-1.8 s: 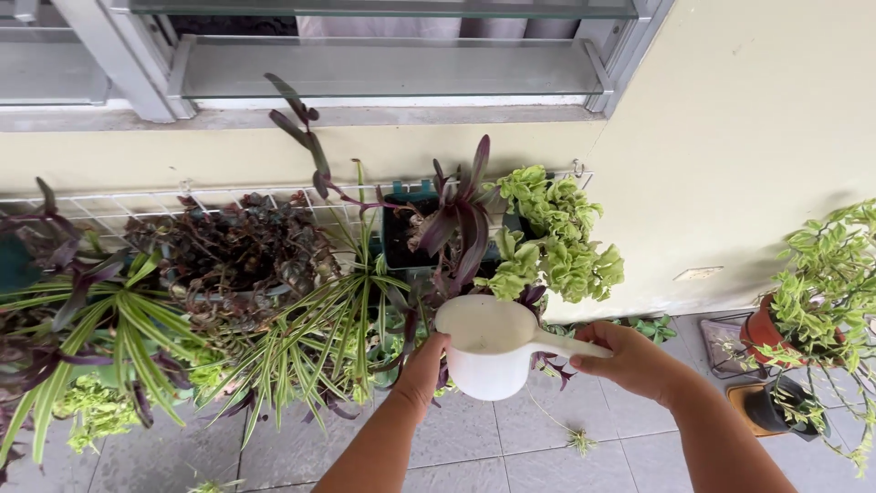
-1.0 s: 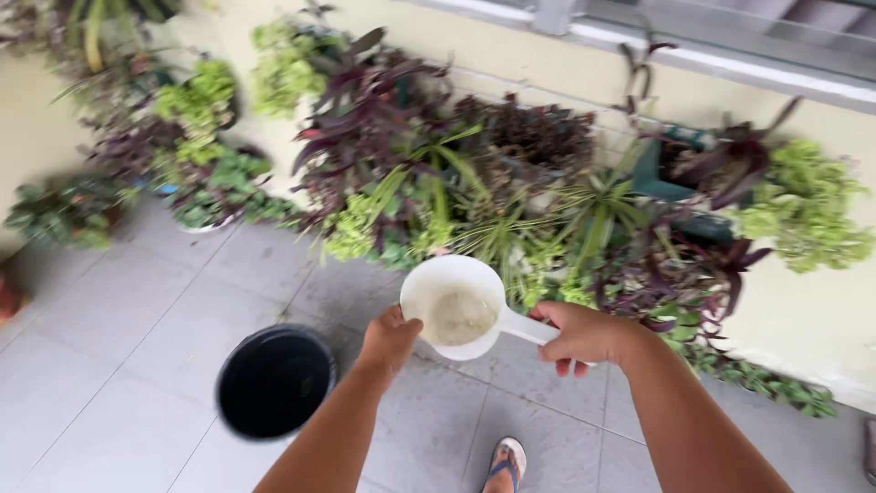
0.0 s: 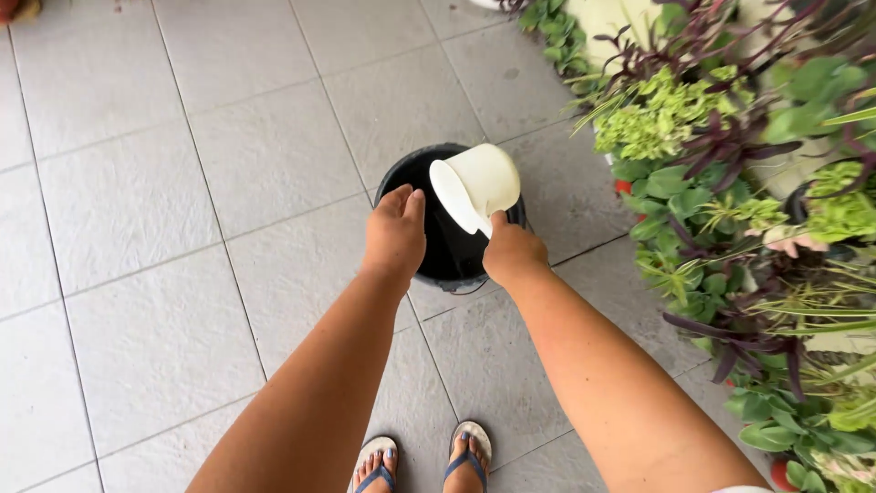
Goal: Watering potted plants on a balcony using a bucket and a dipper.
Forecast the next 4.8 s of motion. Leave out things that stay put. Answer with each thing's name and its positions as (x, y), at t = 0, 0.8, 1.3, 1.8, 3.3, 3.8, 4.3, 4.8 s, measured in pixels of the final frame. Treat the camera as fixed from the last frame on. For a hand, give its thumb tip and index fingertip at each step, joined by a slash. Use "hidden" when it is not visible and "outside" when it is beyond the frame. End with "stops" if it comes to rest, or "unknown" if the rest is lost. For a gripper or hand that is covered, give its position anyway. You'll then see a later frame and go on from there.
white plastic dipper: (475, 189) (494, 224) (763, 248) outside outside outside outside outside
left hand: (418, 196)/(409, 192) (463, 218)/(459, 218) (725, 199)/(685, 197) outside outside outside outside (855, 313)/(835, 305)
right hand: (496, 248)/(499, 225) (511, 277)/(521, 269) (779, 369)/(782, 352) outside outside outside outside outside

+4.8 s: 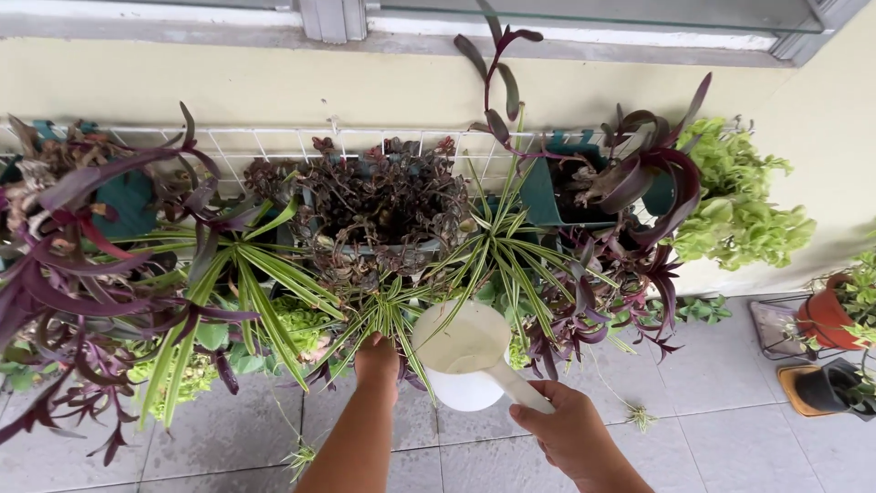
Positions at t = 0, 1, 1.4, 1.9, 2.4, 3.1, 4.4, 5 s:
white plastic dipper: (464, 355) (443, 311) (436, 308) (432, 301) (434, 298) (441, 301) (486, 336) (485, 334)
right hand: (514, 407)/(517, 396) (474, 348)/(481, 348) (460, 337)/(470, 338) (450, 328)/(462, 326) (445, 323)/(461, 319) (461, 330)/(473, 330) (524, 383)/(529, 378) (522, 381)/(528, 375)

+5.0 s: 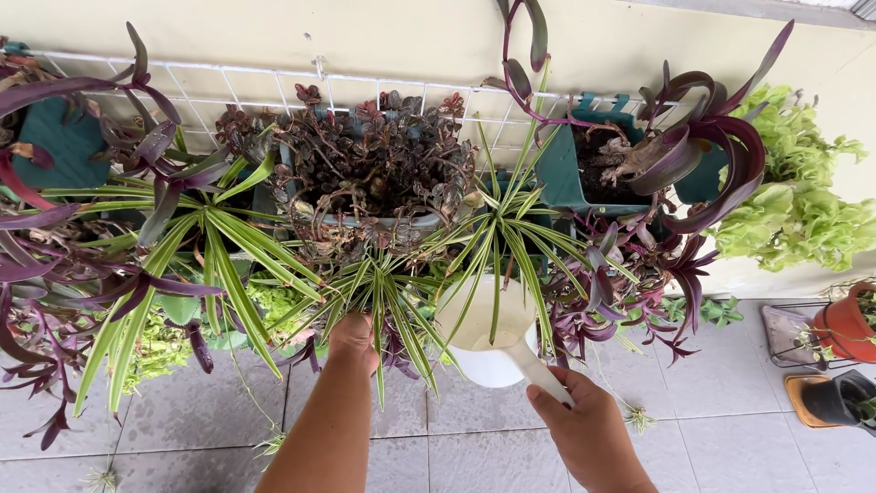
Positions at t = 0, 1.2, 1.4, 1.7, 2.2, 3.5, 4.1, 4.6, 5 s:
white plastic dipper: (491, 330) (481, 323) (496, 331) (505, 344) (498, 337) (502, 329) (512, 331) stops
left hand: (372, 319)/(374, 314) (377, 317)/(372, 306) (372, 316)/(368, 306) (369, 320)/(366, 312) (370, 321)/(369, 313) (383, 326)/(361, 332) (439, 308)/(442, 294) (421, 294)/(427, 285) (414, 303)/(426, 300)
right hand: (531, 387)/(537, 380) (525, 382)/(528, 371) (532, 383)/(537, 376) (542, 384)/(548, 378) (537, 380)/(543, 377) (539, 378)/(545, 371) (548, 381)/(558, 378) (556, 387)/(561, 375) (556, 382)/(566, 368)

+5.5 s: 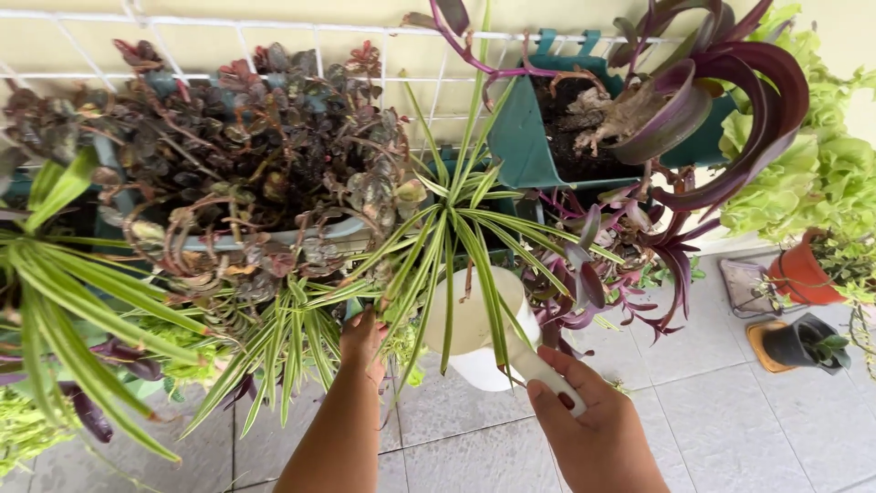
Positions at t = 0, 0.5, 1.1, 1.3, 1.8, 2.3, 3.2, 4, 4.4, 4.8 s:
white plastic dipper: (482, 329) (471, 315) (463, 301) (460, 301) (465, 304) (490, 350) (483, 362) (480, 328) (476, 312) (466, 310)
right hand: (529, 383)/(540, 362) (493, 363)/(509, 334) (437, 345)/(457, 321) (428, 347)/(445, 334) (444, 354)/(463, 325) (550, 397)/(557, 379) (541, 458)/(533, 452) (456, 441)/(470, 425) (387, 401)/(418, 382) (372, 393)/(409, 372)

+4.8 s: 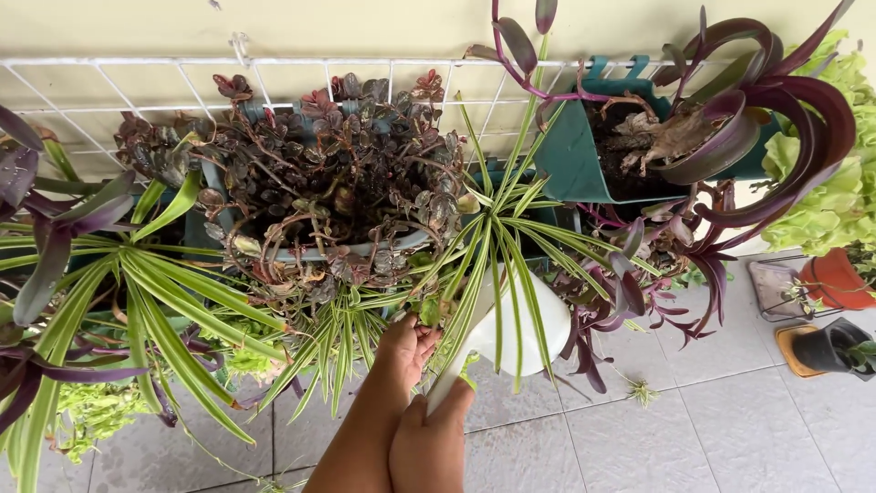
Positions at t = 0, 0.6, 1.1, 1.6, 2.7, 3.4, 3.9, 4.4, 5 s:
white plastic dipper: (515, 320) (532, 348) (539, 352) (537, 335) (515, 314) (513, 310) (533, 313) (527, 313) (517, 311)
left hand: (416, 313)/(427, 324) (415, 315)/(427, 323) (413, 315)/(424, 326) (414, 314)/(425, 326) (406, 302)/(408, 302) (395, 302)/(399, 300) (388, 298)/(400, 305) (395, 296)/(403, 300) (399, 311)/(399, 304)
right hand: (424, 398)/(458, 379) (440, 431)/(471, 420) (450, 428)/(475, 420) (452, 426)/(473, 412) (537, 382)/(525, 391) (544, 381)/(526, 380) (599, 383)/(573, 374) (583, 385)/(559, 383) (576, 391)/(550, 384)

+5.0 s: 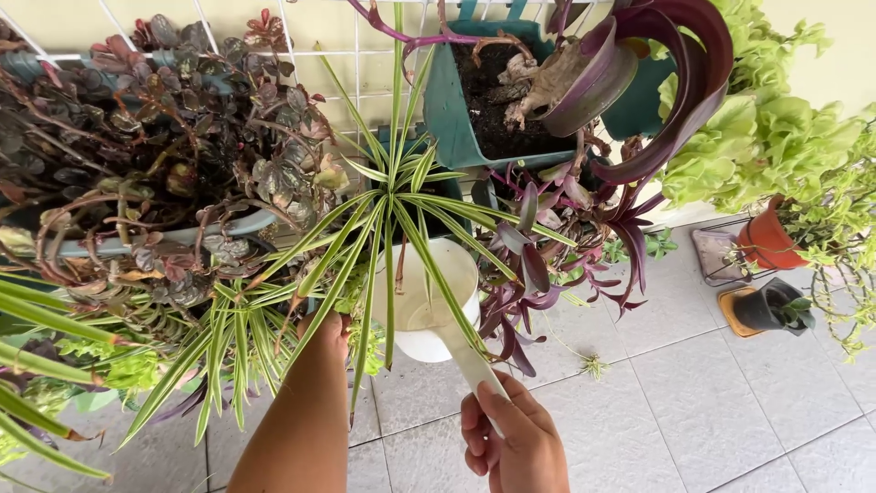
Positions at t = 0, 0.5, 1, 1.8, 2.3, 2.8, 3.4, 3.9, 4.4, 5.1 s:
white plastic dipper: (427, 300) (425, 301) (416, 311) outside outside outside outside outside outside outside
left hand: (338, 311)/(338, 305) (338, 312)/(339, 306) (330, 309)/(337, 306) outside/(175, 482) outside outside outside outside outside (337, 433)/(348, 417)
right hand: (489, 379)/(468, 374) (487, 382)/(466, 378) (468, 395)/(447, 384) outside outside outside outside outside outside outside

